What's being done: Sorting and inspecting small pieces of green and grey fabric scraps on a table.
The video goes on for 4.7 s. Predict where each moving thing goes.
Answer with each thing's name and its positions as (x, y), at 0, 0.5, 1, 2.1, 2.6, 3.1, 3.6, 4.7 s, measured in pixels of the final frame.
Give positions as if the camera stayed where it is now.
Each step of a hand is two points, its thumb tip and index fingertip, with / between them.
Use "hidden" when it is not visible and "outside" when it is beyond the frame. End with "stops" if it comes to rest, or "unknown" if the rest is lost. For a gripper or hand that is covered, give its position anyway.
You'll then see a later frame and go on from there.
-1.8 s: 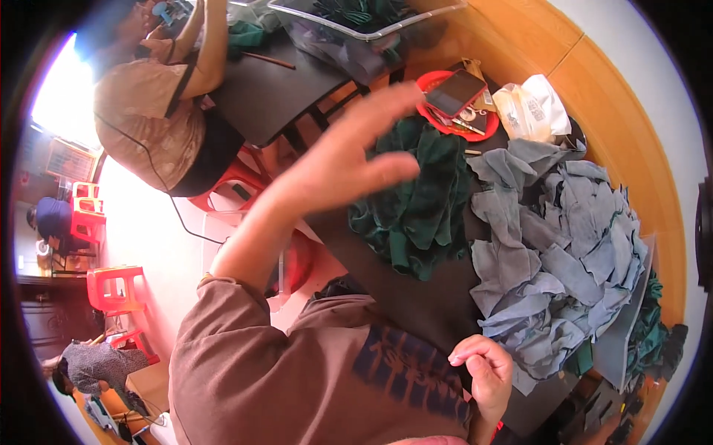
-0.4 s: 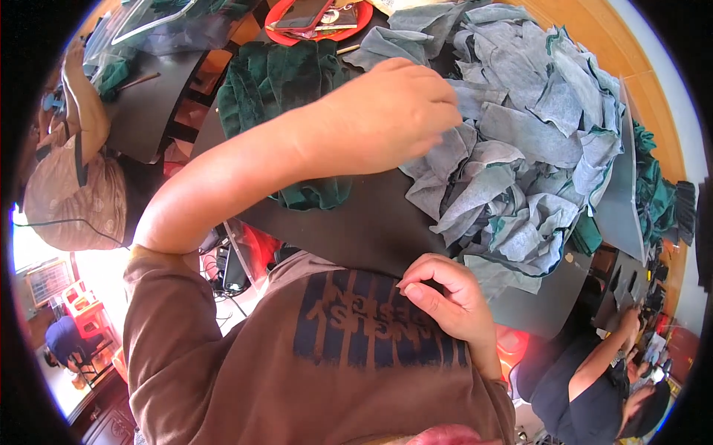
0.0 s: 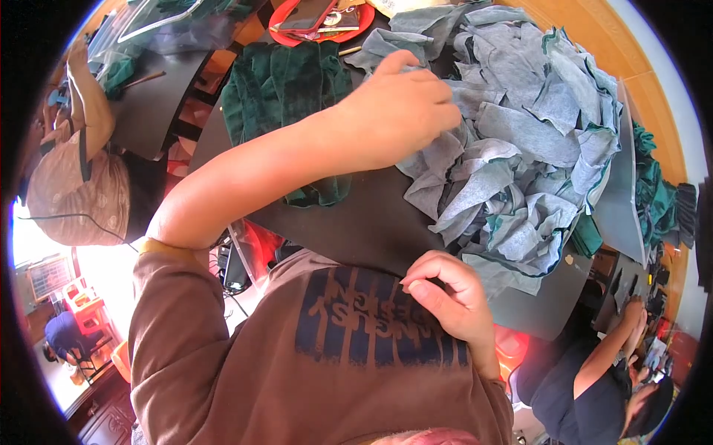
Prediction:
green velvet fabric strip with grey backing: hidden (463, 210) (442, 243) (447, 234) (430, 214) (436, 208) (416, 207) (409, 251)
left hand: (427, 131)/(435, 123) (418, 208)/(413, 191) (403, 246)/(406, 245) (370, 239)/(388, 190) (414, 235)/(422, 232) (426, 225)/(416, 235) (386, 192)/(397, 218) (410, 233)/(413, 214)
right hand: (412, 288)/(410, 286) (442, 252)/(471, 193) (462, 229)/(476, 212) (448, 245)/(469, 215) (490, 230)/(458, 191) (389, 303)/(406, 275) (414, 277)/(432, 284) (413, 306)/(425, 285)

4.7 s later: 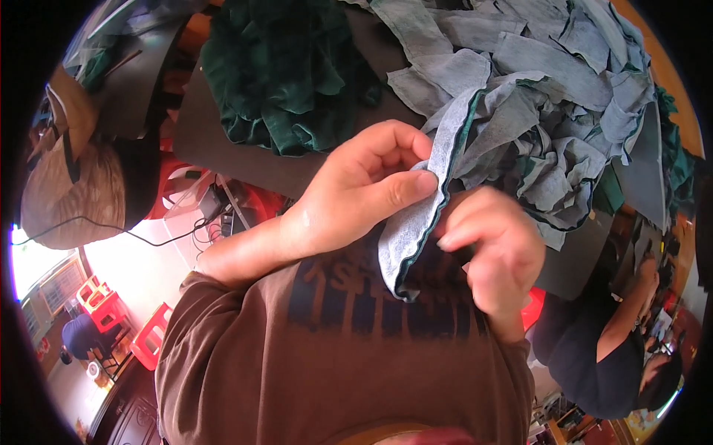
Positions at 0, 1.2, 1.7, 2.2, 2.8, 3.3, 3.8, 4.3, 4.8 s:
green velvet fabric strip with grey backing: (429, 200) (475, 172) (475, 194) (448, 218) (458, 200) (503, 157) (516, 161) (550, 199) (514, 169)
left hand: (430, 177)/(432, 155) (442, 183)/(437, 167) (455, 209)/(451, 193) (439, 197)/(435, 196) (440, 196)/(451, 189) (430, 201)/(466, 181) (441, 248)/(493, 157) (401, 222)/(504, 198) (458, 245)/(488, 203)
right hand: (438, 269)/(453, 241) (461, 212)/(480, 215) (480, 205)/(482, 198) (480, 210)/(467, 204) (478, 206)/(503, 178) (476, 206)/(509, 197) (479, 195)/(509, 189) (541, 198)/(484, 148) (493, 193)/(447, 138)

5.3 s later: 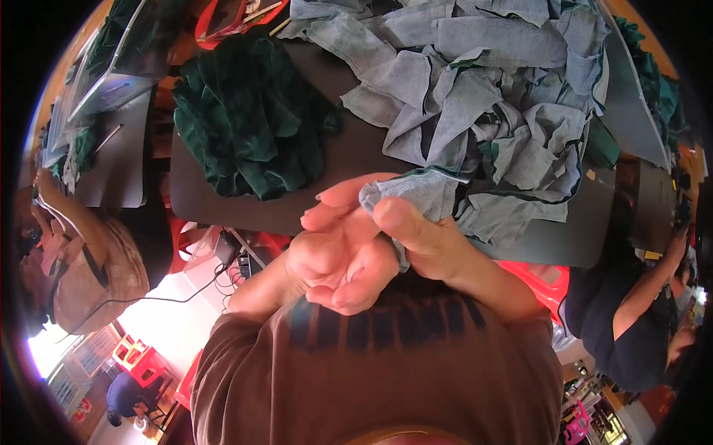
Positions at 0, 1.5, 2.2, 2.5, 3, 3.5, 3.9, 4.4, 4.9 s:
green velvet fabric strip with grey backing: (418, 195) (403, 224) (429, 223) (438, 220) (424, 224) (410, 232) (411, 233) (398, 181) (421, 196)
left hand: (326, 254)/(401, 235) (394, 212)/(407, 195) (399, 244)/(416, 211) (400, 228)/(415, 213) (393, 223)/(395, 194) (371, 213)/(392, 200) (382, 233)/(394, 208) (343, 190)/(339, 174) (377, 216)/(386, 168)
right hand: (387, 205)/(332, 201) (419, 237)/(430, 232) (434, 237)/(450, 226) (439, 222)/(460, 209) (419, 218)/(424, 198) (402, 218)/(396, 199) (406, 218)/(397, 196) (425, 193)/(435, 185) (428, 191)/(425, 185)

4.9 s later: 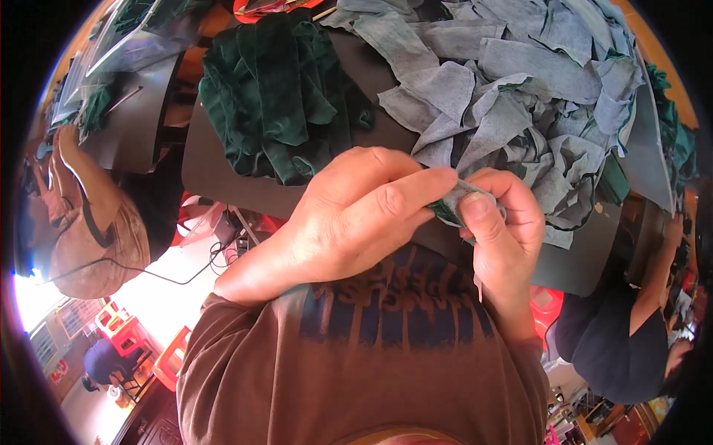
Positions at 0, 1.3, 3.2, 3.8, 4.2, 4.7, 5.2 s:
green velvet fabric strip with grey backing: (459, 205) (473, 189) (437, 205) (439, 238) (429, 250) (430, 246) (426, 233)
left hand: (411, 218)/(435, 173) (410, 259)/(455, 208) (400, 216)/(452, 192) (436, 253)/(456, 239) (425, 281)/(453, 250) (424, 276)/(445, 255) (415, 256)/(424, 239)
right hand: (467, 201)/(462, 195) (514, 186)/(461, 169) (455, 204)/(422, 156) (450, 263)/(417, 203) (449, 235)/(445, 218) (447, 234)/(463, 223) (444, 244)/(451, 219)

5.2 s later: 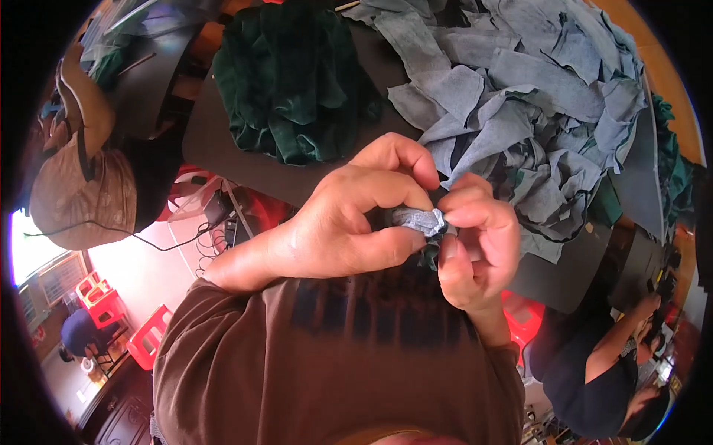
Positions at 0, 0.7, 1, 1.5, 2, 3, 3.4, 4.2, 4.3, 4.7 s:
green velvet fabric strip with grey backing: (426, 225) (444, 211) (433, 204) (452, 210) (424, 210) (327, 157) (306, 87) stops
grey fabric strip: hidden hidden hidden hidden hidden hidden hidden (444, 156) (437, 154) (441, 187)
left hand: (412, 245)/(423, 230) (414, 200)/(434, 188) (429, 195)/(437, 185) (423, 243)/(442, 198) (432, 205)/(435, 184) (311, 80)/(312, 63) (289, 48)/outside (439, 120)/(472, 89) (430, 118)/(463, 91) (406, 264)/(433, 259)
right hand: (440, 238)/(452, 213) (432, 235)/(447, 224) (435, 224)/(449, 203) (461, 217)/(488, 208) (447, 236)/(452, 194) (370, 247)/(377, 237) (355, 255)/(357, 231) (371, 275)/(369, 253) (377, 274)/(375, 252) (491, 184)/(433, 179)

